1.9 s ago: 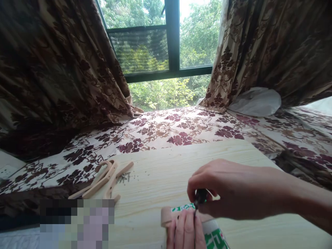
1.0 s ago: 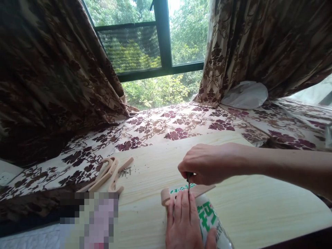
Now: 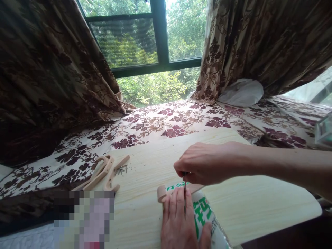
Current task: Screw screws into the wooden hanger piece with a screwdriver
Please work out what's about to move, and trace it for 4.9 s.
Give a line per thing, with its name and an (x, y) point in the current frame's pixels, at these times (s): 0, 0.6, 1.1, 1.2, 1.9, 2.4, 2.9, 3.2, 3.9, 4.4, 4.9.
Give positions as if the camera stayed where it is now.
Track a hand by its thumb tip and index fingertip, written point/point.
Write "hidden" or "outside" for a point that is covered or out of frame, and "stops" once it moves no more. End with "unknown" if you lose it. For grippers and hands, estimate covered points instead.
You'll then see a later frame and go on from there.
right hand: (189, 175)/(188, 179) (188, 175)/(187, 176) (184, 176)/(186, 175) (186, 177)/(185, 178) (185, 177)/(186, 178) (185, 174)/(186, 176) (186, 175)/(185, 177) (186, 175)/(185, 179) (186, 176)/(184, 176) (187, 175)/(183, 176) (186, 175)/(181, 175)

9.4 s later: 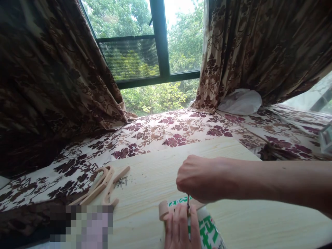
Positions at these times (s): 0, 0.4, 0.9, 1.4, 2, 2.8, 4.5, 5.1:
screwdriver with green and black handle: (188, 196) (188, 203) (188, 203) (188, 197) (187, 195) stops
left hand: (194, 227)/(193, 207) (211, 244)/(193, 208) (212, 245)/(193, 207) (210, 242)/(192, 207) (210, 241)/(193, 207) (211, 241)/(194, 207) (194, 228)/(192, 207) (214, 242)/(194, 208)
right hand: (193, 188)/(196, 194) (190, 189)/(195, 198) (191, 191)/(193, 198) (194, 188)/(195, 195) (192, 185)/(194, 192) (190, 187)/(193, 193) (188, 189)/(191, 189) (192, 188)/(194, 194)

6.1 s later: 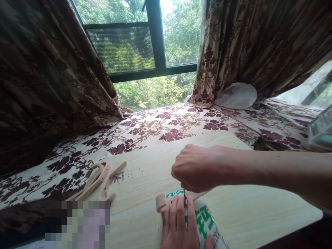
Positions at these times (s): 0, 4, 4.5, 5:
right hand: (187, 180)/(190, 183) (191, 195)/(202, 203) (189, 195)/(203, 201) (185, 190)/(183, 186)

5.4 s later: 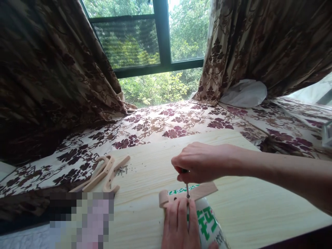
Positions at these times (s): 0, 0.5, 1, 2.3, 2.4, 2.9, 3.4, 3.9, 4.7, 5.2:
screwdriver with green and black handle: (186, 177) (179, 164) (180, 167) (180, 169) (181, 168) (180, 171) (180, 175) (181, 175) (180, 172) (181, 172)
left hand: (210, 237)/(192, 201) (201, 213)/(186, 183) (201, 203)/(186, 181) (197, 212)/(186, 187) (197, 212)/(186, 188) (199, 213)/(186, 188) (201, 212)/(187, 187) (199, 212)/(187, 187) (199, 212)/(187, 187) (202, 212)/(186, 186)
right hand: (182, 179)/(185, 176) (177, 166)/(177, 163) (181, 166)/(175, 165) (176, 169)/(180, 168) (178, 170)/(181, 168) (179, 169)/(179, 169) (177, 170)/(179, 170) (181, 169)/(182, 171) (183, 170)/(181, 169) (183, 169)/(178, 168)

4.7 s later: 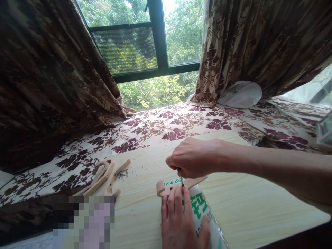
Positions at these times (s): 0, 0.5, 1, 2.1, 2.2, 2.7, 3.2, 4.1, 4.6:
screwdriver with green and black handle: (180, 173) (180, 173) (180, 173) (182, 178) (182, 177) (188, 173) (184, 170) (182, 174) (184, 169)
left hand: (200, 212)/(187, 188) (203, 212)/(187, 187) (204, 213)/(187, 188) (201, 213)/(188, 189) (202, 213)/(187, 189) (203, 213)/(188, 189) (203, 214)/(188, 187) (194, 217)/(189, 188) (194, 217)/(189, 188)
right hand: (183, 171)/(180, 170) (182, 170)/(178, 170) (181, 170)/(178, 169) (178, 169)/(179, 171) (177, 169)/(180, 169) (194, 165)/(193, 171) (183, 166)/(187, 172) (176, 177)/(179, 177) (178, 167)/(179, 166)

